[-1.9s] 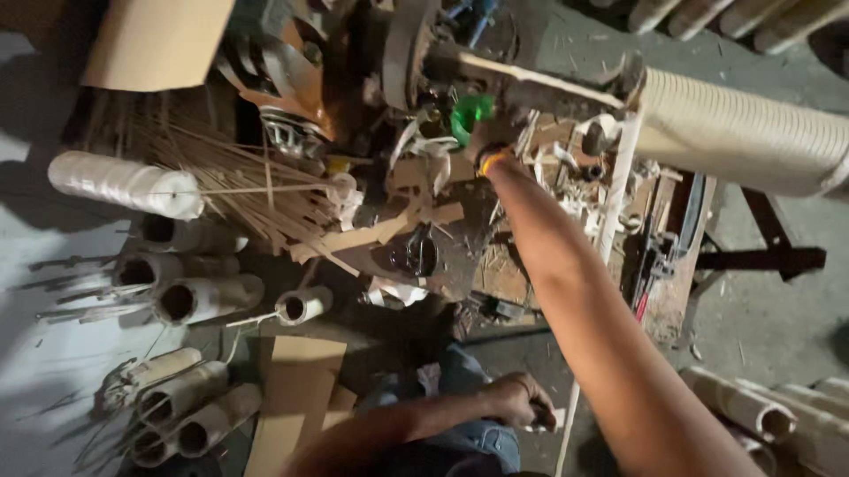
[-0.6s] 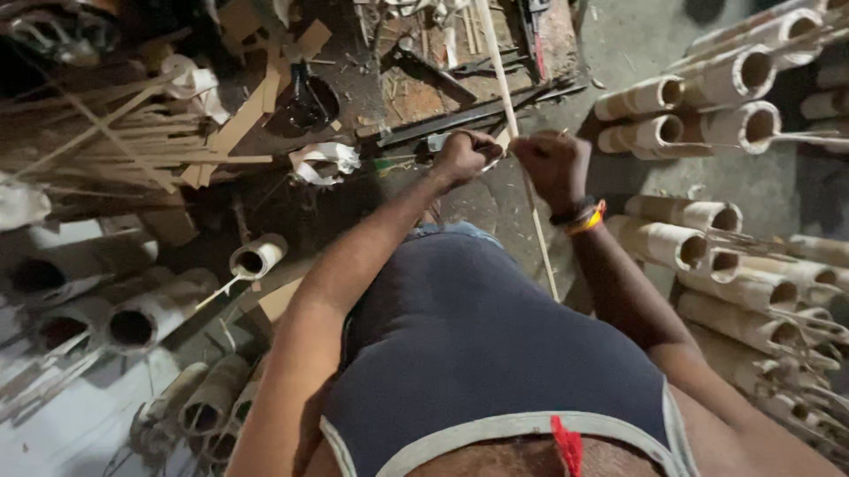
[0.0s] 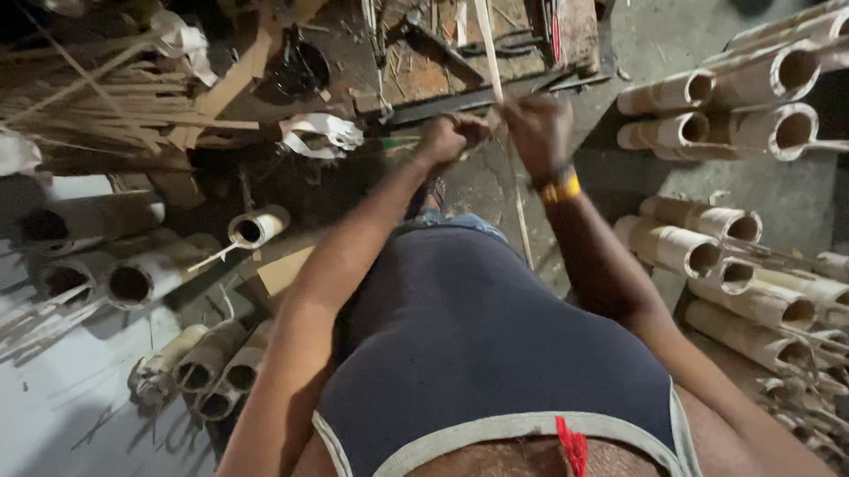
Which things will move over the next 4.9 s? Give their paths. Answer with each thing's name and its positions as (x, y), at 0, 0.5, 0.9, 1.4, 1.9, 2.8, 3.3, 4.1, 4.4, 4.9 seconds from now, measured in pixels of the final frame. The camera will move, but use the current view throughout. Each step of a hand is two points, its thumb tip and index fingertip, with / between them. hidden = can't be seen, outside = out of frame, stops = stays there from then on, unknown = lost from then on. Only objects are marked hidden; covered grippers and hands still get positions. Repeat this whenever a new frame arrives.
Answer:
long tape-wrapped flat wire: (500, 106) (496, 119) (499, 115) (499, 144) (510, 93) (513, 126) (513, 126) (513, 126) (513, 126) (503, 118)
white cloth tape: (480, 133) (462, 156) (514, 133) (455, 183) (416, 197) (433, 191) (414, 192) (463, 139) (449, 145) (323, 119)
large black-handled scissors: (296, 56) (296, 56) (296, 56) (296, 56) (296, 56) (286, 32) (472, 148) (517, 190) (436, 174) (323, 151)
left hand: (484, 132)/(495, 125) (512, 116)/(512, 130) (516, 105)/(511, 119) (501, 129)/(489, 128) (492, 132)/(481, 129) (474, 165)/(480, 162) (489, 145)/(496, 141) (463, 128)/(461, 137) (422, 125)/(440, 146) (314, 80)/(312, 100)
right hand: (499, 107)/(500, 111) (506, 106)/(492, 98) (508, 119)/(516, 121) (440, 277)/(446, 269) (509, 104)/(518, 116) (260, 57)/(279, 49) (527, 193)/(474, 184) (522, 227)/(522, 242) (496, 206)/(505, 205) (503, 122)/(510, 136)

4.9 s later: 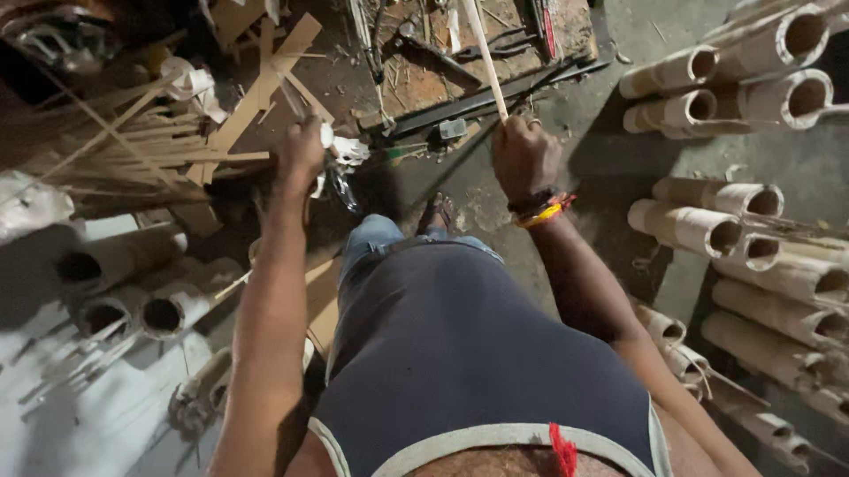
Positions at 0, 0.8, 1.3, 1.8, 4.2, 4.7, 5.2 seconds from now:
long tape-wrapped flat wire: (504, 119) (493, 93) (448, 3) outside outside outside outside
white cloth tape: (329, 139) outside stops
large black-handled scissors: (332, 170) (263, 90) (247, 89) stops
left hand: (317, 103)/(317, 122) (244, 46)/(222, 36) outside outside outside outside outside
right hand: (505, 124)/(513, 137) (511, 152)/(508, 162) outside outside outside outside outside

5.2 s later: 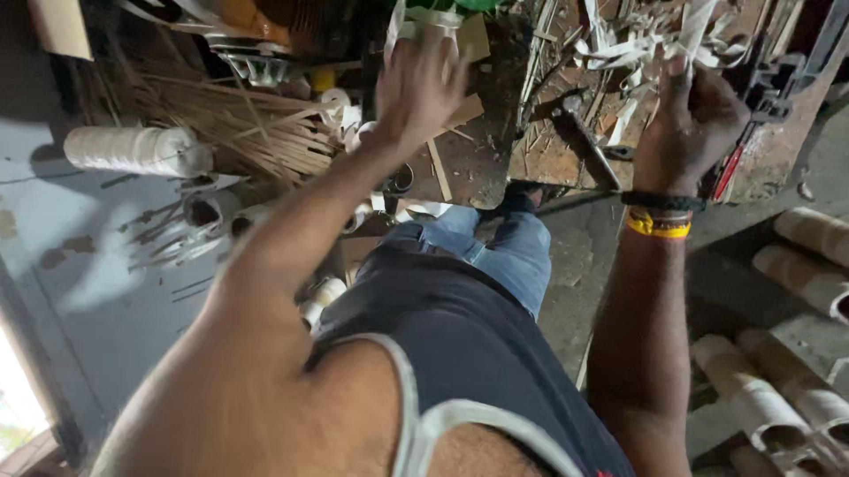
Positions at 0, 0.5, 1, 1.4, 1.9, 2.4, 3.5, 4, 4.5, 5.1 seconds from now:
long tape-wrapped flat wire: (690, 40) (690, 23) (704, 19) (704, 14) (699, 24) (670, 37) (637, 42) (651, 39) (650, 141) (602, 141)
flat slotted metal bar: hidden (393, 35) (381, 47) (306, 34) (358, 38) outside outside outside (415, 64) (434, 120)
claw hammer: (580, 135) (580, 135) (580, 135) (580, 135) (580, 135) (580, 135) (580, 135) (580, 135) (580, 135) (680, 114)
left hand: (473, 46)/outside (397, 47)/(377, 29) (381, 53)/(357, 42) (366, 64)/(294, 14) (360, 112)/(356, 75) (565, 99)/(542, 25) outside outside (435, 107)/(414, 79) (490, 169)/(468, 141)
right hand: (684, 60)/(667, 75) (671, 59)/(666, 60) (678, 58)/(675, 62) (684, 53)/(670, 61) (681, 54)/(670, 61) (661, 56)/(645, 63) (631, 61)/(619, 68) (642, 67)/(631, 70) (653, 129)/(656, 112) (575, 137)/(592, 132)

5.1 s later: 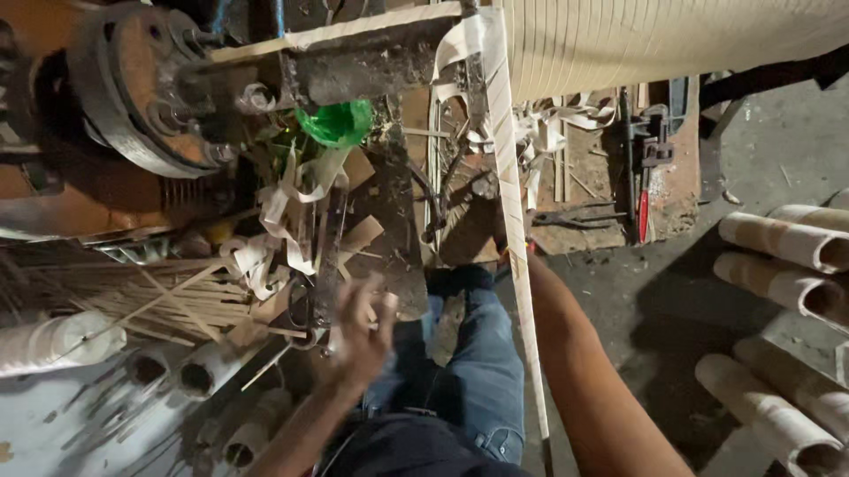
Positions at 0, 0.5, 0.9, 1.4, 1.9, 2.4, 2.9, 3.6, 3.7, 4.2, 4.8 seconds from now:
long tape-wrapped flat wire: (512, 219) (558, 227) (583, 211) (594, 221) (585, 222) (548, 222) (529, 198) (532, 180) (527, 180) (519, 157) (517, 132)
claw hammer: (570, 188) (680, 149) outside (617, 9) (772, 6) (643, 40) (595, 27) (532, 9) (520, 5) hidden hidden
left hand: (391, 294)/(368, 266) (530, 260)/(561, 290) (544, 253)/(573, 287) (553, 259)/(579, 298) (552, 258)/(580, 296) (529, 253)/(553, 285) (514, 222)/(538, 260) (512, 199)/(538, 237) (518, 199)/(541, 235) (503, 150)/(526, 191) (504, 133)/(535, 171)
right hand: (487, 220)/(501, 213) (689, 195)/(696, 205) (615, 59)/outside (658, 74)/(657, 59) (683, 75)/(715, 17) (632, 94)/(672, 17) (585, 42)/(580, 34) (602, 13)/(598, 4) (576, 56)/(577, 23) (595, 25)/(586, 34) outside

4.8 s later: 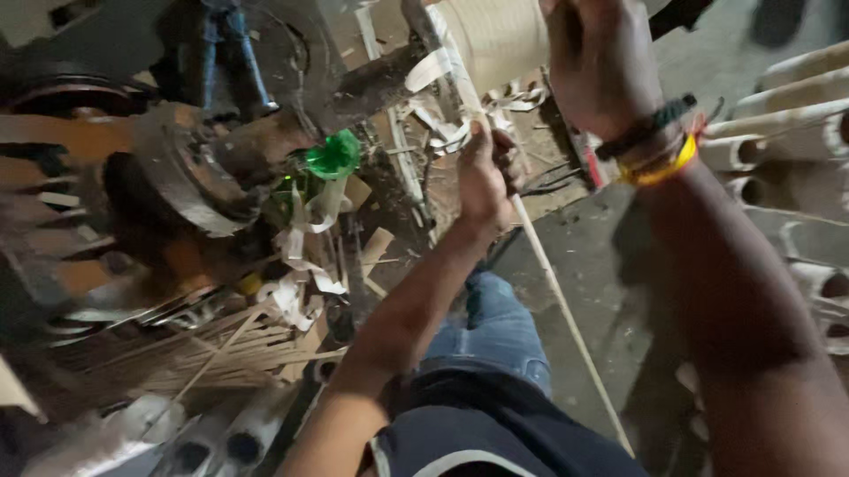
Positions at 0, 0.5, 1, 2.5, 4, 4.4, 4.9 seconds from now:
long tape-wrapped flat wire: (480, 122) (474, 178) stops
flat slotted metal bar: (352, 269) (343, 270) (336, 271) outside (441, 49) (448, 70) (459, 111)
claw hammer: hidden (575, 114) (496, 160) outside outside outside outside
left hand: (474, 124)/(505, 145) (439, 199)/(441, 204) (339, 296)/(325, 290) outside/(482, 16) (538, 120)/(509, 135) (538, 139)/(512, 157) (540, 189)/(512, 188)
right hand: (547, 9)/(540, 10) (580, 160)/(584, 133) (502, 181)/(504, 171) outside outside (538, 27)/outside (567, 24)/outside

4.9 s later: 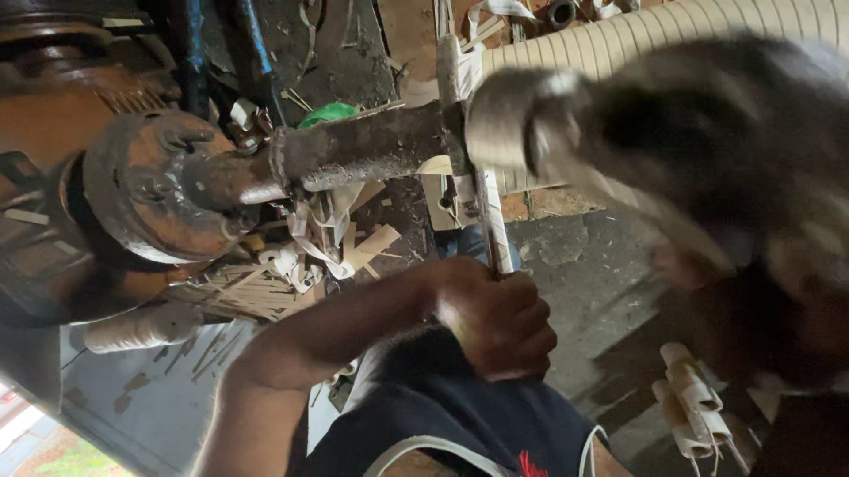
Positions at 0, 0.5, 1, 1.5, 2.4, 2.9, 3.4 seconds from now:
flat slotted metal bar: (483, 205) (487, 222) (489, 196) (458, 277) (387, 257) hidden hidden
claw hammer: (650, 139) (550, 194) (746, 137) (687, 169) (523, 179) hidden hidden
left hand: (538, 346)/(507, 336) (545, 339)/(504, 325) (560, 387)/(517, 356) (528, 432)/(474, 431) (392, 265)/(380, 236) (398, 247)/(373, 203) (398, 258)/(373, 224)
right hand: (648, 226)/(678, 172) (631, 248)/(663, 189) (706, 254)/(749, 154) (652, 220)/(719, 168) (518, 184)/(521, 181) (479, 194)/(479, 207) (487, 190)/(506, 224)

